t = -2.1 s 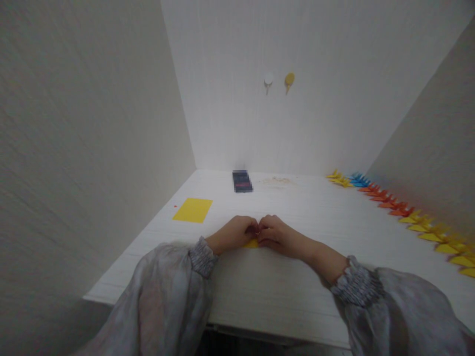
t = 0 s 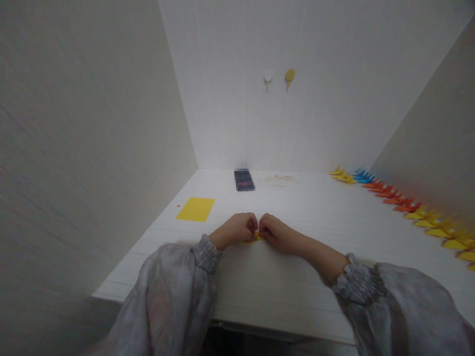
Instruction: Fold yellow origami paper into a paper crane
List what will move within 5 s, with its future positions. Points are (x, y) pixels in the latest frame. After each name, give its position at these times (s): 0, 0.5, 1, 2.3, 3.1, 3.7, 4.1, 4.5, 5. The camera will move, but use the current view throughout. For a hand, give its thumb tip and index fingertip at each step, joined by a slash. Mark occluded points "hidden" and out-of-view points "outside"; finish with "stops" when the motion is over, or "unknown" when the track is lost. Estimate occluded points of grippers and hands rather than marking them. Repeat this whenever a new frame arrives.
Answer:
folded yellow origami paper: (257, 238) (257, 238) (258, 238) (261, 236) (264, 236) (263, 236) (264, 239) (259, 237) (263, 217)
left hand: (254, 238)/(256, 232) (254, 239)/(257, 233) (258, 238)/(256, 228) (255, 242)/(257, 232) (257, 243)/(259, 233) (257, 244)/(261, 232) (256, 245)/(260, 235) (257, 241)/(261, 230) (266, 225)/(261, 218)
right hand: (263, 233)/(263, 236) (261, 231)/(263, 236) (260, 235)/(259, 233) (270, 236)/(261, 233) (256, 183)/(255, 174) (254, 184)/(252, 175) (262, 183)/(261, 176) (261, 230)/(261, 225) (264, 220)/(267, 209)

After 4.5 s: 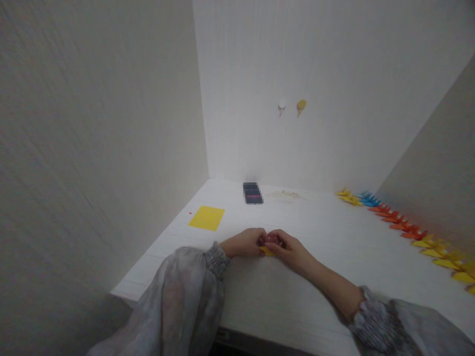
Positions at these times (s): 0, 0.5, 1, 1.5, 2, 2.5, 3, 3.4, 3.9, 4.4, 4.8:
folded yellow origami paper: (267, 251) (272, 231) (269, 225) (270, 226) (272, 228) stops
left hand: (265, 255)/(269, 245) (275, 239)/(270, 232) (272, 226)/(268, 225) (271, 226)/(266, 218) (271, 227)/(268, 217) (272, 228)/(272, 223) (271, 228)/(271, 227) (274, 231)/(266, 219) (273, 231)/(265, 217) stops
right hand: (270, 244)/(269, 239) (273, 234)/(276, 224) (273, 228)/(277, 222) (273, 228)/(277, 221) (277, 227)/(277, 222) (277, 229)/(277, 226) (279, 230)/(277, 228) (276, 230)/(277, 226) (275, 229)/(273, 230) stops

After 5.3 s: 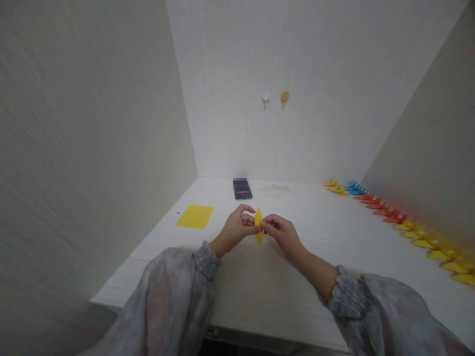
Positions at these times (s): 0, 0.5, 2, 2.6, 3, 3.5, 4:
folded yellow origami paper: (259, 225) (259, 227) (261, 216) stops
left hand: (263, 229)/(254, 214) (266, 231)/(255, 217) (261, 227)/(260, 222) (262, 225)/(258, 218) (263, 223)/(257, 217) (261, 222)/(254, 221) (259, 222)/(257, 212)
right hand: (261, 224)/(261, 226) (261, 224)/(262, 230) (266, 226)/(262, 224) (266, 222)/(266, 224) (265, 222)/(268, 221) (263, 223)/(266, 217) (263, 225)/(263, 219)

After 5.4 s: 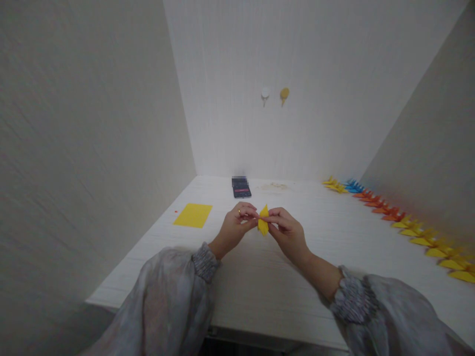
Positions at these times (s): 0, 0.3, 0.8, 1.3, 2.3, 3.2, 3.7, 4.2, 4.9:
folded yellow origami paper: (263, 221) (263, 215) (263, 214) (260, 212) (261, 216) (258, 208) (258, 209) stops
right hand: (267, 223)/(260, 220) (265, 223)/(261, 216) (264, 222)/(268, 229) (267, 219)/(264, 215) (263, 220)/(265, 220) (265, 220)/(259, 217) (267, 220)/(262, 218) (263, 224)/(255, 219) (265, 220)/(264, 214)

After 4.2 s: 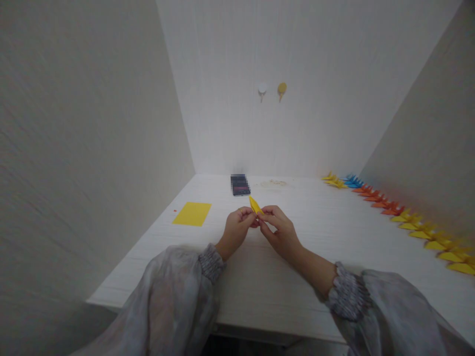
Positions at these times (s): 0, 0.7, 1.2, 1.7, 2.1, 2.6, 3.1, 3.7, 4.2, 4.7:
folded yellow origami paper: (256, 208) (257, 211) (255, 212) (254, 211) (256, 211) (254, 212) (255, 210) (257, 215) (259, 217) (258, 219)
right hand: (263, 222)/(255, 217) (265, 219)/(264, 213) (266, 218)/(261, 218) (266, 219)/(260, 217) (266, 218)/(262, 217) (266, 218)/(260, 218) (265, 217)/(260, 216) (264, 217)/(261, 217) (262, 217)/(263, 216) (262, 219)/(265, 212)

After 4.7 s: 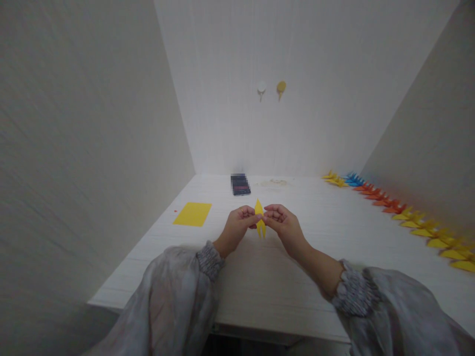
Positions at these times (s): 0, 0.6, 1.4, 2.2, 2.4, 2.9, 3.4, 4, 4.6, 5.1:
left hand: (262, 215)/(258, 217) (261, 213)/(256, 220) (264, 221)/(255, 226) (262, 220)/(257, 225) (261, 219)/(257, 224) (261, 220)/(258, 224) (262, 221)/(257, 226) (261, 219)/(259, 225) (260, 215)/(253, 224) (259, 214)/(253, 221)
right hand: (263, 217)/(266, 210) (262, 220)/(266, 211) (264, 222)/(267, 214) (260, 226)/(262, 230) (260, 227)/(262, 233) (262, 229)/(261, 235) (261, 231)/(264, 237) (264, 231)/(264, 239) (262, 231)/(266, 232) (259, 229)/(265, 232)

